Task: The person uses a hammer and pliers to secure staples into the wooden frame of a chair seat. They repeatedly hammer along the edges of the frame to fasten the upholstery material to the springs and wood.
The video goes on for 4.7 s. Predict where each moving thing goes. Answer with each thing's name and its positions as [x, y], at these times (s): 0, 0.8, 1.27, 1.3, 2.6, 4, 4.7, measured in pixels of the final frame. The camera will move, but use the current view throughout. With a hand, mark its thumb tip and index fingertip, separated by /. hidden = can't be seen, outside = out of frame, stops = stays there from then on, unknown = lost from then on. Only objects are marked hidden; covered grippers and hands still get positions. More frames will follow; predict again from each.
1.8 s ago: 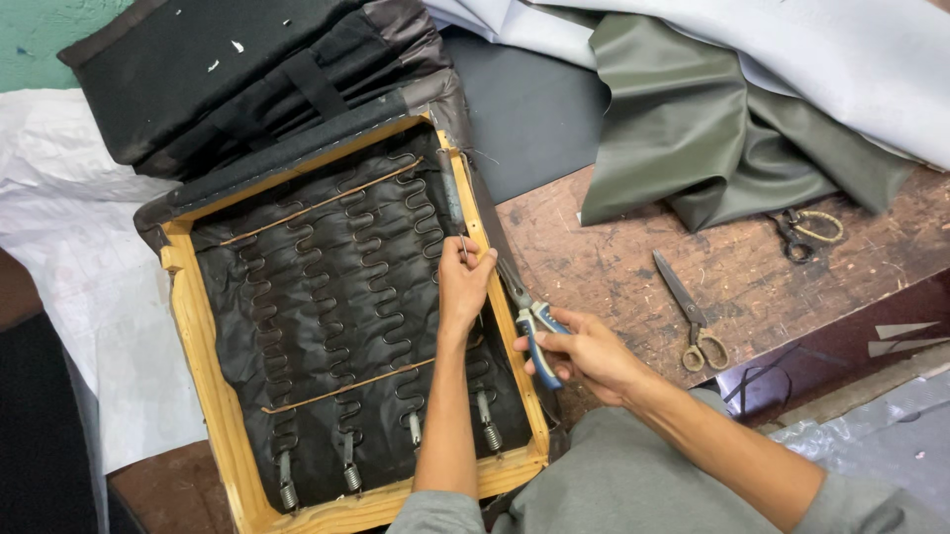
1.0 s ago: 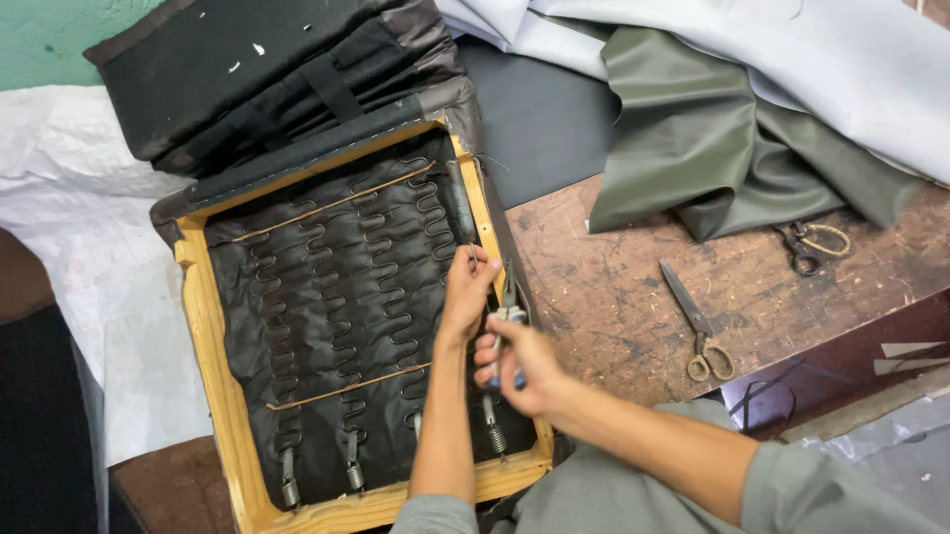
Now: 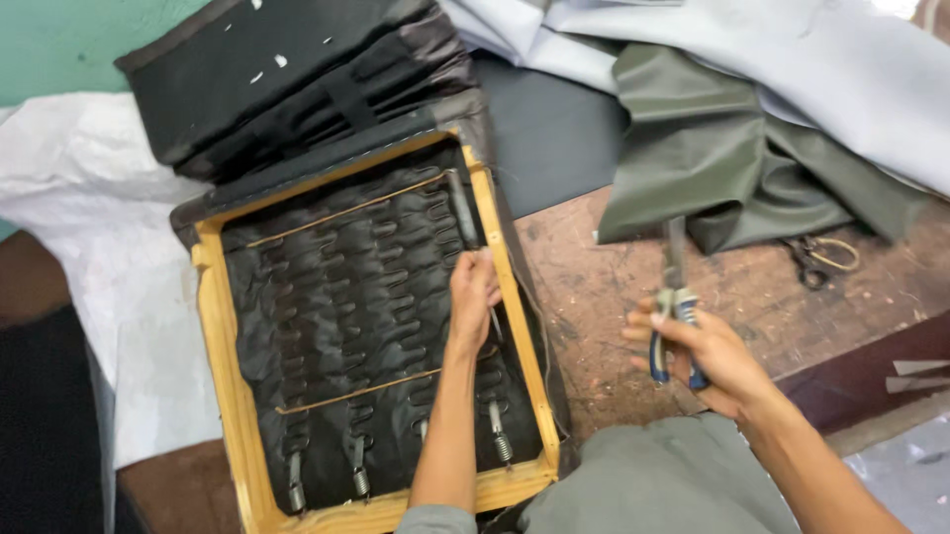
blue-handled long-nose pliers: [675, 303] [677, 356] [723, 300] [736, 284] [696, 137] [578, 114] [829, 81]
dark-handled screwdriver with metal cap: [471, 240] [465, 252] [693, 315] [695, 316] [655, 169] [569, 179] [567, 182]
left hand: [486, 252]/[489, 263] [472, 268]/[480, 250] [688, 325]/[693, 296] [701, 329]/[701, 302] [530, 247]/[525, 217] [560, 204]/[560, 179] [561, 201]/[565, 183]
right hand: [666, 320]/[655, 315] [670, 375]/[680, 346] [729, 319]/[712, 287] [738, 306]/[717, 284] [674, 166]/[667, 162] [595, 184]/[588, 124] [752, 121]/[758, 63]

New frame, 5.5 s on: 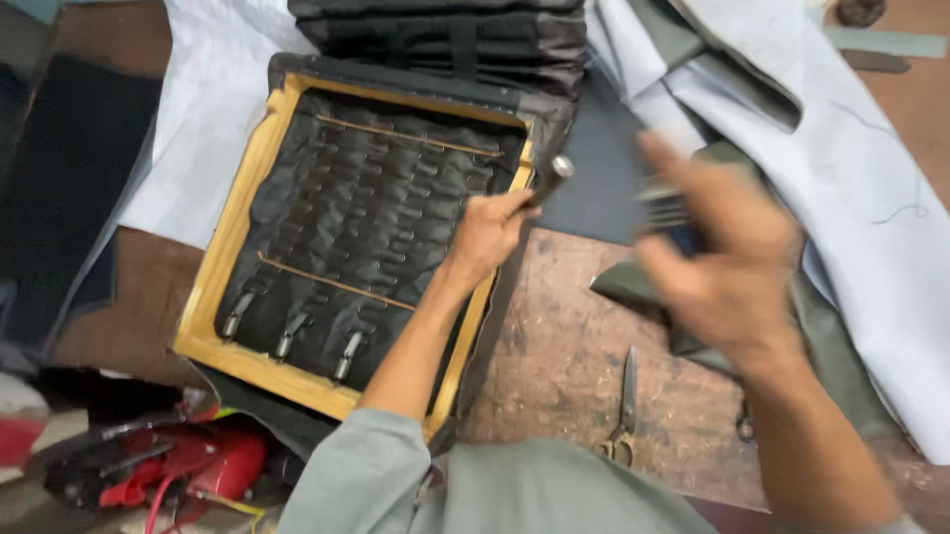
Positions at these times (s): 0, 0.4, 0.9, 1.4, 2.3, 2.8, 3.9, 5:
blue-handled long-nose pliers: [663, 200] [760, 234] [687, 287] [672, 306] [672, 308] [655, 316] [599, 333] [536, 279]
dark-handled screwdriver with metal cap: [537, 193] [435, 163] [473, 164] [479, 180] [491, 182] [496, 188] [497, 210] [503, 215]
left hand: [529, 202]/[537, 184] [449, 171]/[455, 174] [491, 177]/[495, 174] [498, 195]/[500, 190] [500, 199]/[498, 197] [502, 205]/[507, 201] [520, 238]/[491, 233] [504, 225]/[488, 230]
right hand: [648, 220]/[648, 132] [708, 275]/[780, 197] [660, 321]/[700, 248] [647, 337]/[681, 268] [646, 344]/[678, 274] [631, 350]/[658, 282] [584, 362]/[592, 316] [526, 301]/[530, 265]

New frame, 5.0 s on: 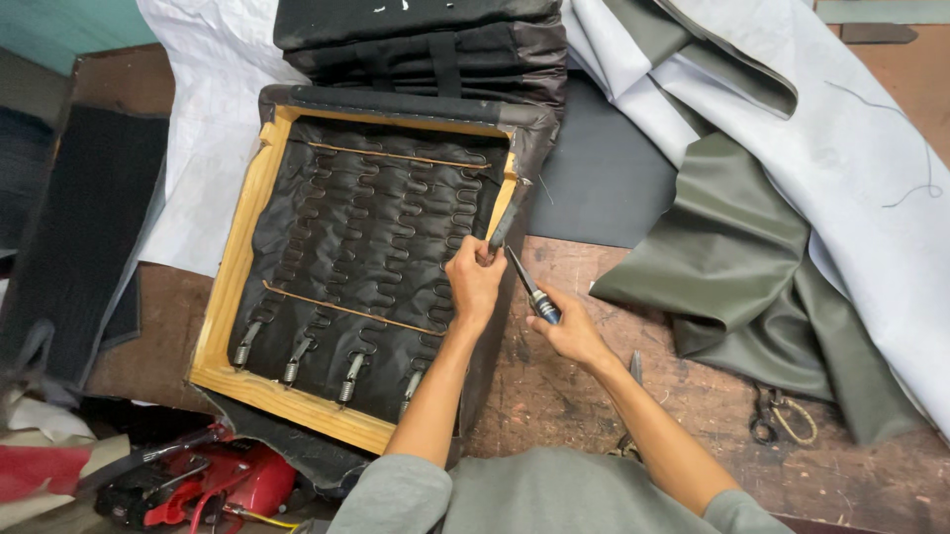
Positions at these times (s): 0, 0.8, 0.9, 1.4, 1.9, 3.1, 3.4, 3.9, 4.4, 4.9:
blue-handled long-nose pliers: [539, 298] [533, 299] [569, 333] [607, 380] [588, 379] [636, 377] stops
dark-handled screwdriver with metal cap: [499, 237] [502, 240] [507, 240] [486, 223] [492, 189] [489, 223] [477, 214] [481, 191] [484, 135] [479, 133]
wooden chair seat frame with springs: [368, 271] [368, 271] [368, 271] [368, 271] [368, 271] [367, 271] [362, 271] [339, 288] stops
left hand: [501, 248]/[485, 254] [502, 253]/[488, 255] [498, 255]/[489, 249] [498, 236]/[479, 252] [508, 199]/[485, 212] [504, 227]/[476, 243] [494, 230]/[473, 240] [499, 192]/[474, 220] [471, 131]/[490, 155] [471, 139]/[493, 159]
right hand: [530, 322]/[531, 284] [523, 317]/[536, 282] [551, 345]/[567, 310] [602, 401]/[609, 364] [582, 402]/[585, 362] [635, 396]/[630, 360] [639, 396]/[632, 360] [640, 394]/[635, 358] [631, 398]/[635, 360] [632, 394]/[638, 358]

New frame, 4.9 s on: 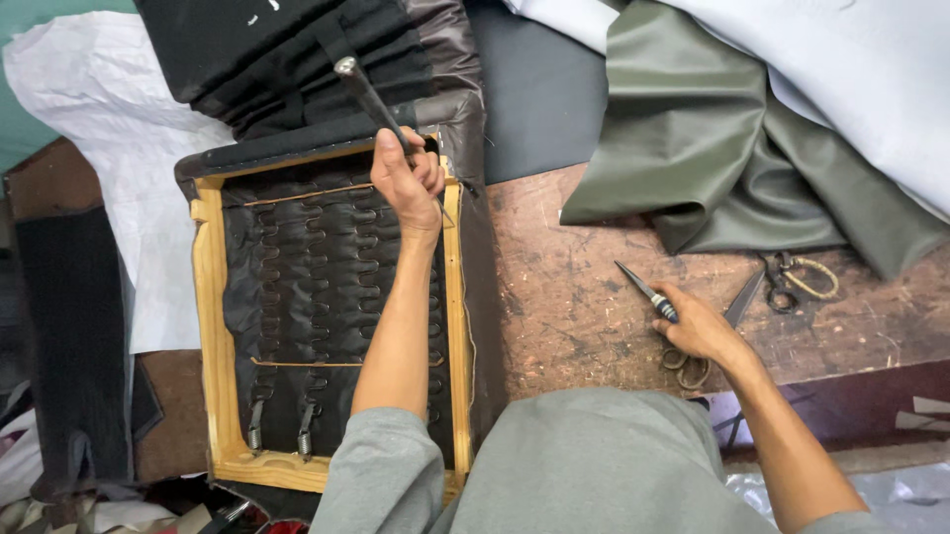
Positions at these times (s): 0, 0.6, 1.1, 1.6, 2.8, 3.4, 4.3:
blue-handled long-nose pliers: [658, 300] [661, 301] [659, 302] [656, 302] [680, 219] [702, 231] [655, 270]
dark-handled screwdriver with metal cap: [389, 125] [412, 128] [418, 129] [473, 132] [491, 188] [376, 168] [488, 140]
left hand: [382, 137]/[418, 145] [406, 140]/[439, 149] [412, 142]/[445, 153] [472, 149]/[489, 162] [480, 201]/[503, 212] [361, 175]/[403, 170] [484, 152]/[505, 163]
right hand: [657, 324]/[654, 284] [658, 322]/[656, 284] [656, 323]/[655, 288] [646, 325]/[647, 278] [568, 240]/[587, 158] [666, 276]/[731, 186] [637, 310]/[665, 224]

